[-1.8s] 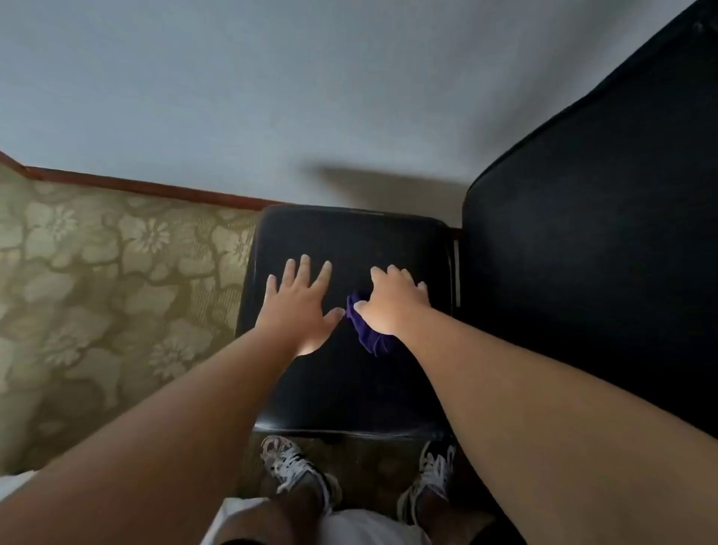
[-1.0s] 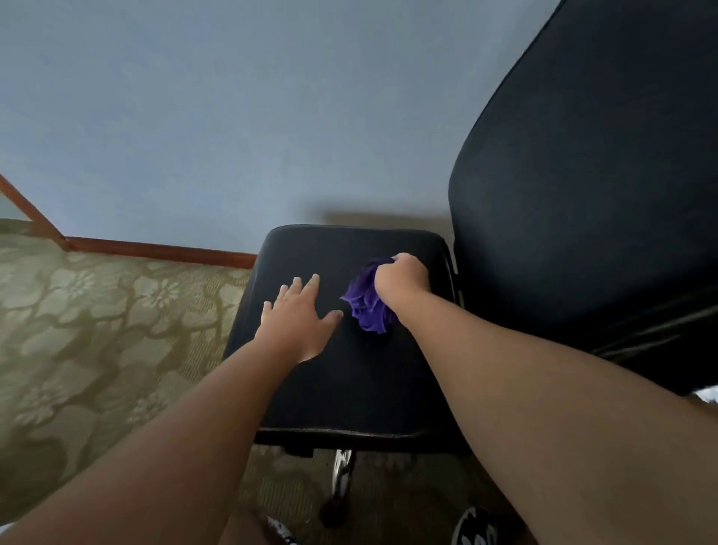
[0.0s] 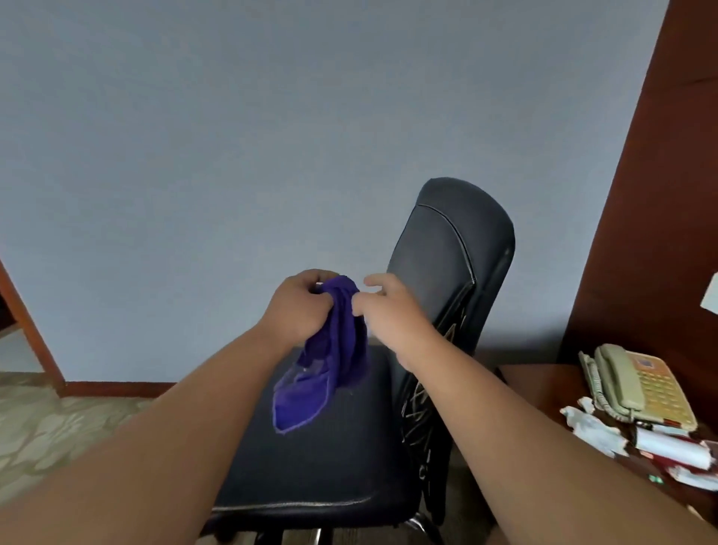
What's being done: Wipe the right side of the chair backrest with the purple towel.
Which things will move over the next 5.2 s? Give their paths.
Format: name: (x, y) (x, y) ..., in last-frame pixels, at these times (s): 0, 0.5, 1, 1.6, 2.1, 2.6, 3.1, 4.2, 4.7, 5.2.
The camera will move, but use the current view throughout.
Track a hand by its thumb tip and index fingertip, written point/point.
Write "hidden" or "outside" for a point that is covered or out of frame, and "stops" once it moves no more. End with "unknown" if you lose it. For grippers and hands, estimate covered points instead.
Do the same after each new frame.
purple towel: (328, 348) (408, 338) (457, 273) (475, 265) (471, 257) (476, 281) (478, 271) (468, 286) (466, 298) (469, 294)
left hand: (329, 295)/(346, 284) (395, 256)/(410, 254) (470, 268)/(462, 277) (482, 261)/(467, 284) (477, 255)/(466, 277) (482, 280)/(463, 292) (485, 269)/(472, 285) (475, 286)/(457, 294) (470, 301)/(453, 297) (474, 296)/(458, 295)
right hand: (355, 304)/(358, 285) (389, 255)/(386, 265) (492, 210)/(496, 202) (500, 235)/(506, 227) stops

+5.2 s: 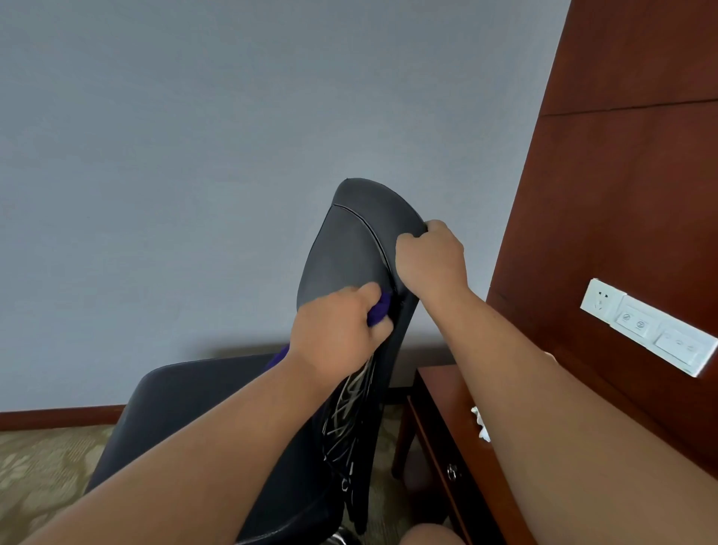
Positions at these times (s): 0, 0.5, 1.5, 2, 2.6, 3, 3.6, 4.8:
purple towel: (379, 307) (384, 300) (383, 295) (377, 304) (383, 319) (375, 326) (373, 339) (392, 312)
left hand: (384, 309)/(367, 308) (388, 306)/(371, 307) (392, 299)/(377, 311) (382, 302)/(365, 321) (388, 321)/(375, 335) (381, 321)/(375, 344) (375, 337)/(373, 355) (391, 318)/(385, 318)

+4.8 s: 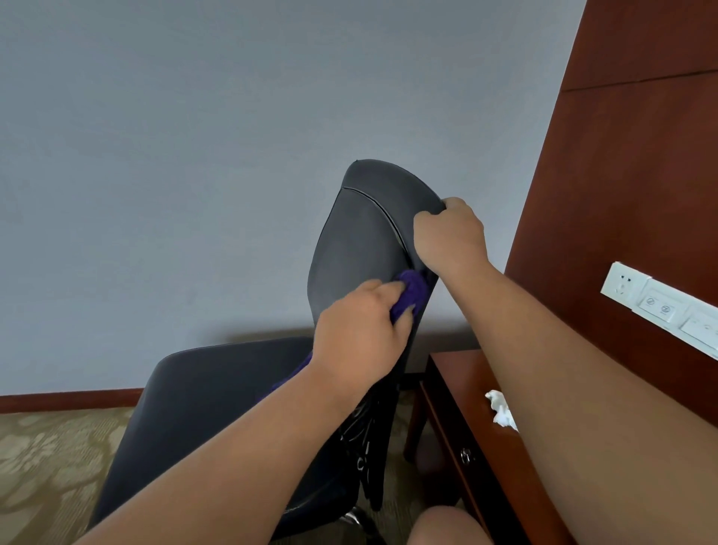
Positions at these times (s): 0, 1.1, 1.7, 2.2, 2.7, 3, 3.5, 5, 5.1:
purple towel: (408, 293) (372, 310) (399, 283) (393, 291) (383, 312) (384, 309) (397, 284) (377, 317) (371, 330)
left hand: (408, 300)/(402, 300) (371, 322)/(352, 313) (407, 284)/(389, 293) (397, 298)/(373, 292) (385, 320)/(367, 316) (390, 316)/(366, 309) (403, 289)/(384, 287) (381, 320)/(357, 323) (375, 330)/(353, 333)
right hand: (430, 218)/(435, 207) (421, 227)/(424, 239) stops

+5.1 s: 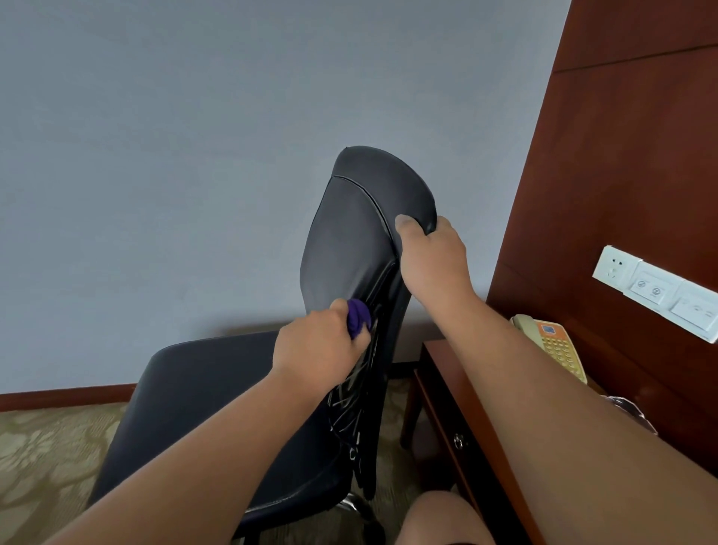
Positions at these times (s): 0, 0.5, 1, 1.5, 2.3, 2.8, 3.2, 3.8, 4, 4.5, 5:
purple towel: (358, 318) (370, 298) (359, 310) (360, 380) (369, 348) (375, 321) (367, 327) (373, 331) (371, 335) (386, 281) (370, 306)
left hand: (362, 318)/(339, 322) (375, 299)/(351, 301) (366, 307)/(348, 321) (364, 383)/(350, 393) (377, 312)/(368, 339) (380, 299)/(372, 326) (366, 318)/(361, 344) (378, 332)/(361, 346) (377, 327)/(364, 348) (398, 254)/(386, 285) (394, 259)/(381, 280)

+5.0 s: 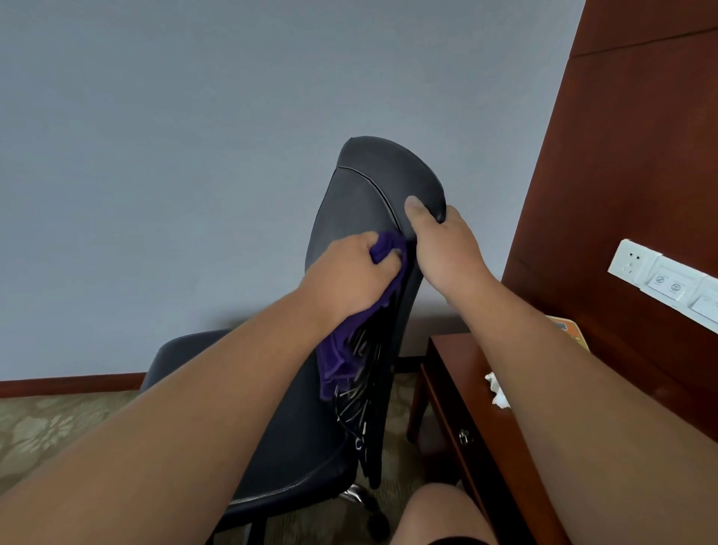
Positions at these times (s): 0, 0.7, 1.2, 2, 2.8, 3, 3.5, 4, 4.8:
purple towel: (370, 298) (379, 284) (337, 353) (343, 320) (365, 296) (354, 319) (380, 263) (370, 296) (374, 330)
left hand: (395, 251)/(382, 272) (388, 278)/(365, 284) (345, 357)/(320, 361) (348, 322)/(327, 325) (372, 295)/(356, 293) (358, 322)/(342, 321) (402, 219)/(395, 234) (376, 299)/(358, 302) (376, 334)/(360, 333)
right hand: (415, 194)/(419, 210) (409, 205)/(418, 212) (407, 210)/(410, 224) (393, 216)/(401, 229) (404, 203)/(414, 212) (408, 201)/(413, 207) stops

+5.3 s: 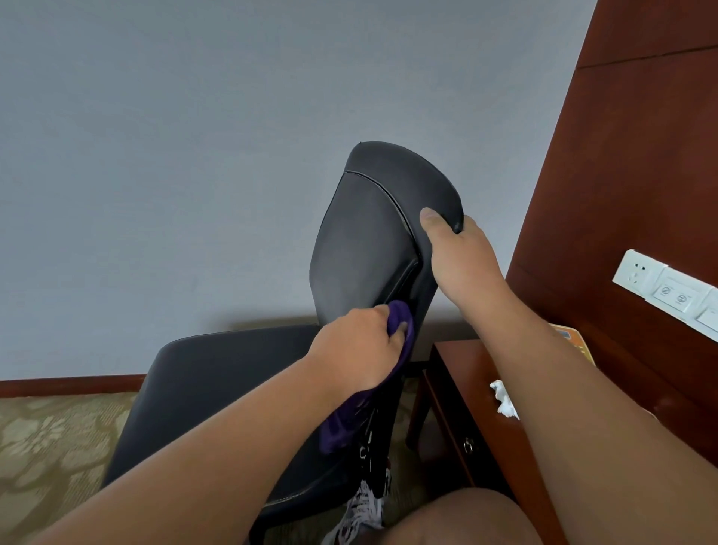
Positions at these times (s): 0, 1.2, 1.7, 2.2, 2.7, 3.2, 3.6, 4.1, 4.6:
purple towel: (395, 331) (380, 347) (389, 342) (390, 338) (399, 340) (392, 357) (403, 342) (396, 358) (402, 372)
left hand: (403, 318)/(386, 336) (383, 338)/(371, 361) (391, 336)/(378, 350) (408, 276)/(401, 302) (403, 334)/(387, 344) (397, 352)/(386, 365) (409, 338)/(396, 352) (400, 354)/(393, 370) (399, 396)/(421, 384)
right hand: (431, 206)/(434, 212) (428, 207)/(432, 219) (427, 209)/(431, 218) (428, 210)/(432, 214) (434, 206)/(438, 211) (433, 202)/(431, 213) (439, 202)/(436, 208) (439, 200)/(440, 211) (400, 368)/(408, 366)

